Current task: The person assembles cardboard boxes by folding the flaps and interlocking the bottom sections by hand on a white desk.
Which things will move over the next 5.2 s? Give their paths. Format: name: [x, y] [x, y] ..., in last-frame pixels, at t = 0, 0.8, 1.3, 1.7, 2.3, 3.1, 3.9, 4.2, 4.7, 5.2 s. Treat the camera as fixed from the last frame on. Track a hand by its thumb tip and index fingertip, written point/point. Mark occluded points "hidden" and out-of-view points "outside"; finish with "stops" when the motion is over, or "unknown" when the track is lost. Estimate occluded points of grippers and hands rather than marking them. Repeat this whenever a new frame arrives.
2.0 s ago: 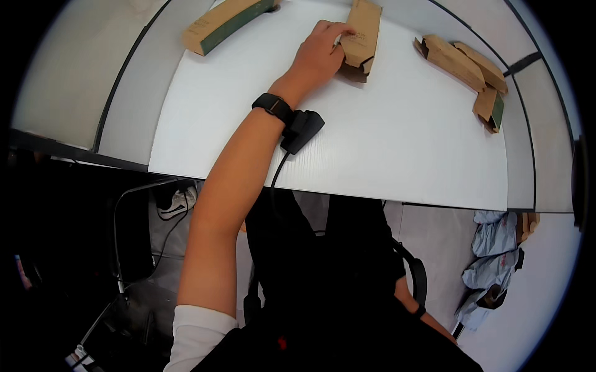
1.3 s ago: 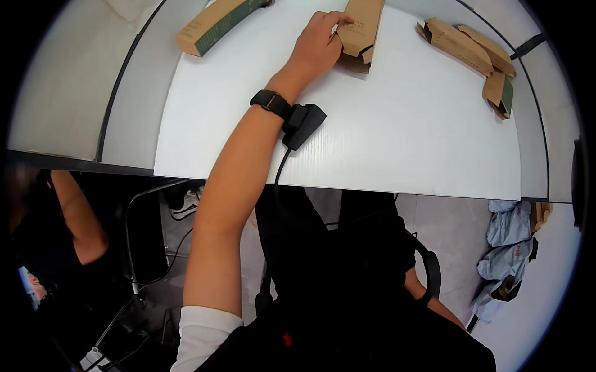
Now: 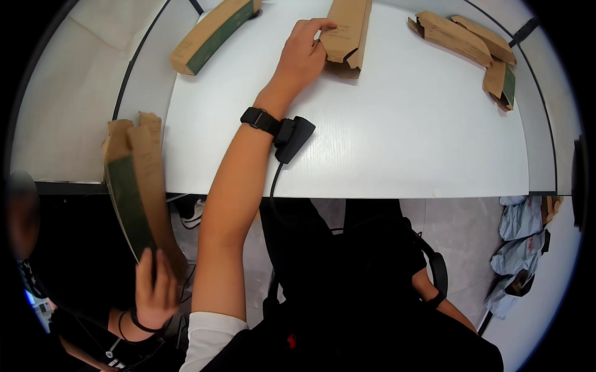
brown and green cardboard box: [346, 33] [356, 29] [363, 26] [366, 28] [371, 28] [371, 18] [388, 16] [378, 16] stops
left hand: [317, 42]/[333, 24] [326, 38]/[340, 21] [334, 37]/[348, 21] [338, 36]/[348, 20] [341, 40]/[351, 23] [347, 32]/[355, 15] [370, 33]/[367, 20] [362, 33]/[364, 22] [370, 40]/[376, 28] [367, 37]/[366, 12]
right hand: [393, 268]/[395, 256] [398, 266]/[400, 256] [399, 262]/[401, 253] [399, 261]/[401, 253] [412, 285]/[414, 280] [427, 265]/[424, 252] [389, 55]/[396, 14] [397, 37]/[386, 16] [399, 41]/[390, 15] [393, 49]/[389, 17]

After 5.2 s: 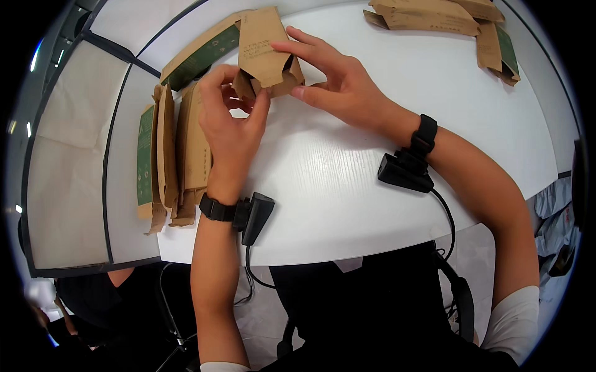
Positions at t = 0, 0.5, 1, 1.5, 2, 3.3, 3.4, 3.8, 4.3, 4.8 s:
brown and green cardboard box: [264, 50] [266, 48] [272, 52] [268, 52] [267, 57] [277, 60] [278, 59] [276, 60] [276, 61] [262, 69]
left hand: [265, 87]/[237, 60] [258, 82]/[252, 64] [270, 91]/[259, 64] [263, 88]/[258, 74] [270, 83]/[263, 68] [275, 99]/[257, 43] [276, 100]/[258, 42] [280, 93]/[260, 50] [284, 92]/[256, 43] [288, 103]/[246, 57]
right hand: [302, 89]/[275, 45] [298, 82]/[274, 53] [299, 86]/[280, 49] [298, 89]/[277, 54] [296, 92]/[272, 63] [292, 100]/[283, 39] [291, 100]/[284, 38] [294, 91]/[285, 41] [294, 95]/[288, 25] [285, 112]/[266, 41]

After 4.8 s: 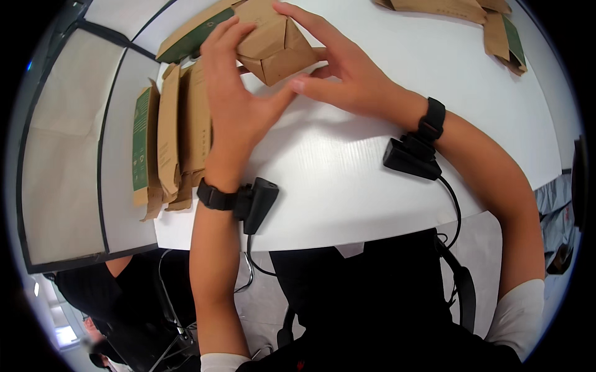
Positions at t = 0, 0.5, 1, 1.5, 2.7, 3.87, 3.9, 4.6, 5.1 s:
brown and green cardboard box: [272, 39] [274, 24] [331, 8] outside outside [77, 341] [66, 336] [85, 150] [111, 103]
brown and green cardboard box: [194, 32] [194, 32] [194, 32] [194, 32] outside [90, 205] [89, 203] [102, 173] [111, 153]
stack of flattened cardboard boxes: [171, 138] [171, 138] [174, 132] [362, 88] [369, 96] stops
left hand: [298, 77]/[254, 26] [274, 71]/[227, 38] [148, 161]/[125, 155] [280, 149]/[243, 95] [209, 5]/outside [120, 199]/[93, 205] [117, 202]/[92, 209] [133, 171]/[102, 175] [143, 158]/[100, 161]
right hand: [296, 84]/[278, 9] [313, 45]/[317, 7] [323, 94]/[309, 45] [434, 30]/outside [458, 15]/outside unknown

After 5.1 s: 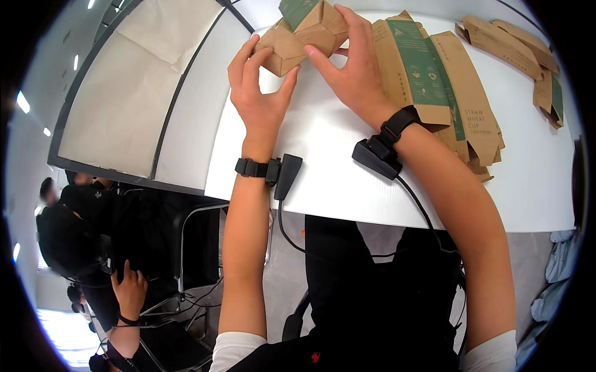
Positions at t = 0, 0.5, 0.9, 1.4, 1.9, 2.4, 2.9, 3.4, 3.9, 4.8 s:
brown and green cardboard box: [314, 19] [329, 21] [332, 22] [333, 25] [330, 30] [331, 29] [324, 39] [323, 42] stops
brown and green cardboard box: [281, 48] [300, 44] [303, 44] [306, 46] [305, 52] [308, 51] [299, 58] [302, 61] [298, 55] [302, 63]
left hand: [295, 68]/[272, 48] [308, 72]/[300, 47] [308, 71]/[308, 48] [313, 72]/[311, 47] [311, 73]/[307, 47] [309, 69]/[297, 52] [290, 66]/[261, 52] [298, 80]/[278, 50] [307, 80]/[280, 53] [310, 72]/[279, 54]
right hand: [306, 54]/[339, 3] [308, 50]/[352, 5] [313, 50]/[356, 6] [316, 49]/[356, 7] [317, 49]/[355, 7] [318, 46]/[355, 7] [310, 60]/[341, 13] [323, 62]/[341, 21] [321, 63]/[336, 23] [325, 65]/[336, 14]

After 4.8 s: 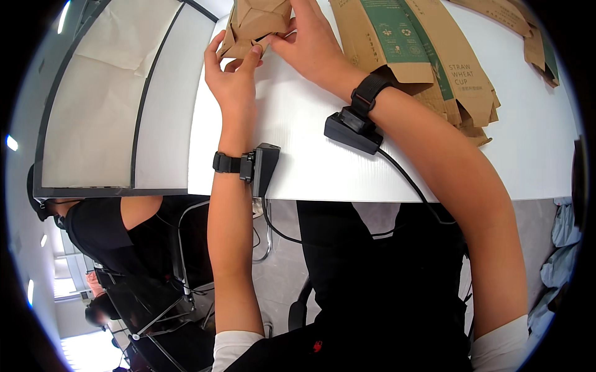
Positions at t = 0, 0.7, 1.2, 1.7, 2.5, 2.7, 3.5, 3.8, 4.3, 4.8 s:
brown and green cardboard box: [264, 14] [268, 13] [263, 11] [245, 12] [246, 8] [246, 12] [242, 15] [246, 13] [240, 21] [259, 11]
brown and green cardboard box: [238, 39] [241, 37] [229, 40] [246, 47] [209, 37] stops
left hand: [260, 48]/[227, 36] [271, 48]/[226, 25] [264, 49]/[219, 31] [256, 47]/[199, 43] [252, 32]/[217, 6] [242, 32]/[222, 15] [226, 30]/[220, 24] [228, 33]/[223, 20] [269, 44]/[218, 5] [210, 72]/[202, 44]
right hand: [273, 36]/outside [270, 35]/outside [262, 32]/outside [276, 37]/outside [254, 30]/outside [256, 32]/outside [256, 33]/[255, 1] [259, 31]/outside [264, 42]/[254, 11] [266, 32]/outside

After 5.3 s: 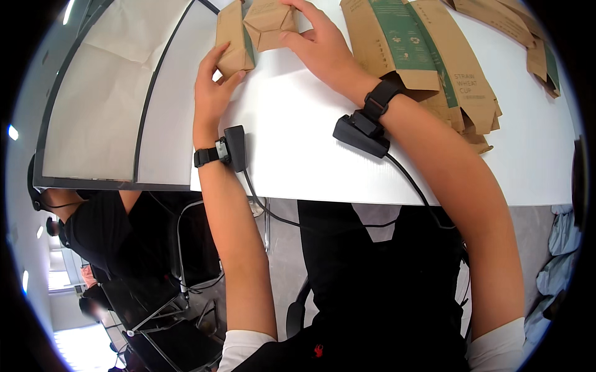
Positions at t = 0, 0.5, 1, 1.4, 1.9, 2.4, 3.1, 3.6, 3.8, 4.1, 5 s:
brown and green cardboard box: [270, 20] [267, 26] [265, 31] [266, 32] [267, 32] [265, 36] [267, 37] [265, 39] [268, 36] [275, 29] [291, 11]
brown and green cardboard box: [234, 40] [230, 47] [226, 52] [229, 52] [232, 46] [227, 52] [230, 53] [227, 57] [217, 58] [213, 53] [211, 38]
left hand: [240, 74]/[227, 46] [230, 71]/[225, 48] [226, 66]/[222, 47] [231, 76]/[228, 45] [237, 67]/[228, 43] [235, 67]/[227, 45] [246, 60]/[228, 46] [255, 64]/[224, 43] [246, 58]/[205, 40] [246, 52]/[200, 39] [247, 50]/[209, 34]
right hand: [283, 38]/outside [283, 39]/[282, 4] [282, 41]/[281, 8] [282, 43]/[280, 9] [284, 40]/[282, 7] [282, 44]/[279, 11] [283, 44]/[280, 10] [283, 47]/[278, 13] [281, 44]/[281, 9] [282, 41]/[289, 2] [287, 26]/outside

